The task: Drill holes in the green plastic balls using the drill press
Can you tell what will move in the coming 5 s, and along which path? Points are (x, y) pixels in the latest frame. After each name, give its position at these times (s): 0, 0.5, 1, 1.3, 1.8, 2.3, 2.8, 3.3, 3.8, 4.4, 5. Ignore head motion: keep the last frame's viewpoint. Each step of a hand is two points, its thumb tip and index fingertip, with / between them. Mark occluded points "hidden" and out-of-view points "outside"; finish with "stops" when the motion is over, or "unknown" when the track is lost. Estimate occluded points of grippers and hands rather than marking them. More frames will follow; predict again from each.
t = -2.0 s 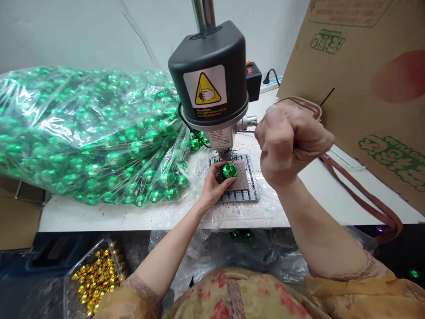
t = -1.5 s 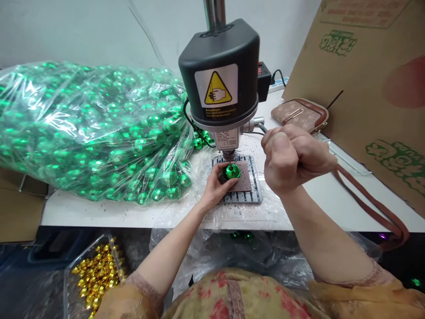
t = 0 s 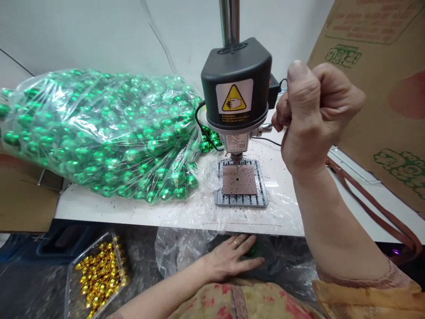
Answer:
shiny green plastic ball: hidden (206, 144) (212, 161) (217, 175) (229, 171) (234, 173) (237, 175) (238, 175) (238, 175) (238, 175) (235, 186)
left hand: (250, 270)/(265, 271) (213, 142)/(212, 143) unknown
right hand: (286, 59)/(304, 113) (290, 70)/(301, 120) (289, 69)/(299, 121) (290, 63)/(299, 121) (292, 71)/(298, 126) (294, 73)/(298, 125) (293, 74)/(297, 127) (292, 121)/(296, 157) (287, 132)/(297, 164) (280, 149)/(292, 173) (288, 58)/(307, 114)

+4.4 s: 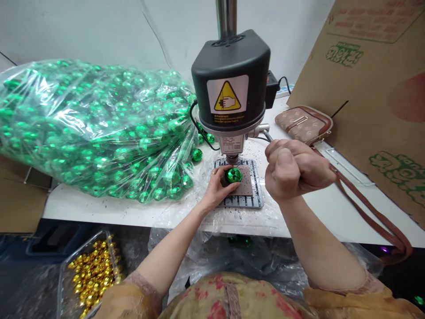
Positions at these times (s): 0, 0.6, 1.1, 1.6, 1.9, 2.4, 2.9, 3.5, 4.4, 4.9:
drill press feed lever: (267, 136) (270, 129) (268, 129) (269, 127) (271, 128) (275, 128) (276, 129) (275, 129) (268, 133) (269, 136)
shiny green plastic ball: (234, 175) (230, 188) (245, 257) hidden hidden hidden hidden hidden hidden hidden
shiny green plastic ball: (197, 155) (197, 155) (197, 155) (199, 154) (210, 166) (225, 175) (231, 174) (237, 177) stops
left hand: (240, 182)/(233, 168) (238, 197)/(233, 183) (231, 235)/(241, 232) (200, 158)/(203, 150) (215, 169)/(209, 154) (226, 178)/(223, 165) (231, 177)/(229, 165) (240, 182)/(233, 168) stops
right hand: (277, 154)/(289, 179) (289, 53)/(307, 117) (294, 64)/(304, 120) (294, 67)/(301, 127) (298, 66)/(294, 125) (299, 66)/(297, 127) (289, 71)/(299, 131) (296, 67)/(301, 132) (285, 138)/(295, 170) (278, 151)/(292, 178)

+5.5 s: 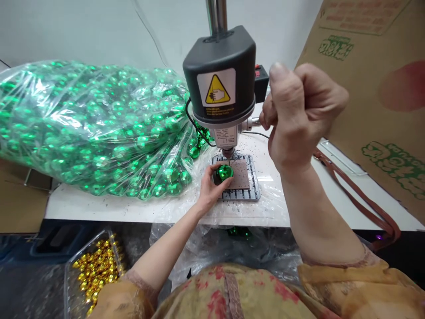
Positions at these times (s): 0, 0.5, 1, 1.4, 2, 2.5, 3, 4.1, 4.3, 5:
shiny green plastic ball: (224, 173) (243, 236) hidden hidden hidden hidden hidden hidden hidden hidden
shiny green plastic ball: hidden hidden (200, 144) (196, 149) (217, 163) (225, 163) (228, 165) (231, 169) stops
left hand: (232, 179)/(222, 167) (234, 243)/(246, 238) (203, 147)/(205, 142) (201, 156)/(195, 140) (218, 161)/(213, 155) (227, 167)/(220, 158) (231, 172)/(224, 158) (238, 175)/(229, 164) stops
right hand: (270, 61)/(284, 119) (271, 60)/(288, 117) (277, 73)/(285, 125) (277, 78)/(284, 127) (279, 80)/(278, 126) (280, 85)/(276, 132) (277, 86)/(285, 132) (276, 93)/(287, 138) (276, 103)/(284, 144) (272, 126)/(282, 157)

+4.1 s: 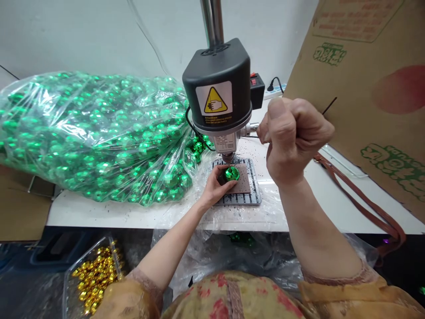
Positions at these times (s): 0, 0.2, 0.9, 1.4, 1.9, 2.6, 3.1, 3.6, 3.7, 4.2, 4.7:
shiny green plastic ball: hidden hidden hidden hidden hidden hidden (195, 150) (206, 167) (210, 169) (214, 165) (222, 167)
left hand: (238, 180)/(230, 168) (239, 180)/(230, 168) (239, 180)/(231, 167) (239, 180)/(231, 167) (238, 179)/(229, 167) (226, 218)/(235, 207) (200, 155)/(202, 148) (196, 155)/(203, 152) (201, 159)/(207, 155) (208, 158)/(210, 153) (225, 172)/(221, 158)
right hand: (271, 104)/(284, 144) (272, 113)/(282, 150) (269, 133)/(281, 163) (265, 145)/(278, 170) (268, 120)/(279, 156) (269, 81)/(281, 132) (274, 93)/(265, 129) (273, 97)/(269, 133) (273, 97)/(270, 133) (273, 98)/(279, 141) (272, 102)/(280, 143)

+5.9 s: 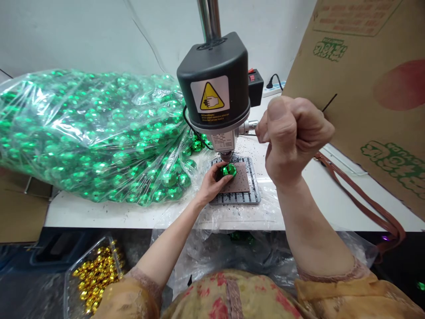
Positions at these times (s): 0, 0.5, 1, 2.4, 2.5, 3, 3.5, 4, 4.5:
shiny green plastic ball: (229, 170) (231, 174) (231, 173) (227, 174) (228, 186) hidden hidden hidden hidden
shiny green plastic ball: hidden hidden hidden hidden hidden hidden (198, 144) (198, 162) (219, 169)
left hand: (234, 177)/(228, 164) (237, 180)/(228, 166) (236, 180)/(229, 166) (233, 181)/(223, 169) (235, 196)/(225, 182) (208, 184)/(216, 180) (203, 149)/(202, 142) (198, 160)/(196, 152) (218, 164)/(216, 160)
right hand: (269, 103)/(282, 143) (264, 82)/(274, 133) (268, 116)/(279, 155) (264, 73)/(276, 127) (262, 60)/(280, 120) (272, 73)/(281, 126) (271, 82)/(285, 130) (270, 84)/(282, 133) (271, 82)/(280, 133)

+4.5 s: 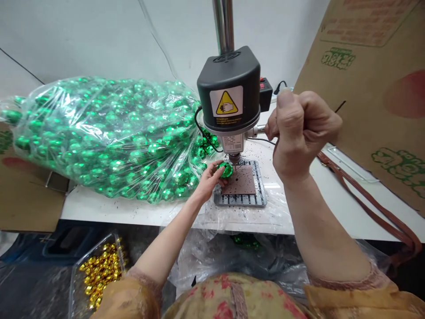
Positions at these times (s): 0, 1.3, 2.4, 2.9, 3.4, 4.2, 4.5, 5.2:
shiny green plastic ball: (226, 170) (237, 175) (237, 175) (237, 175) (237, 175) (231, 196) (233, 202) (248, 243)
left hand: (225, 165)/(223, 162) (241, 181)/(235, 167) (242, 181)/(235, 167) (242, 180)/(235, 168) (243, 179)/(233, 168) (225, 198)/(224, 188) (225, 202)/(225, 195) (246, 259)/(258, 254)
right hand: (281, 91)/(288, 135) (281, 108)/(287, 147) (275, 141)/(285, 167) (268, 150)/(283, 172) (275, 75)/(285, 122) (277, 69)/(288, 117) (281, 69)/(288, 116) (282, 69)/(289, 117)

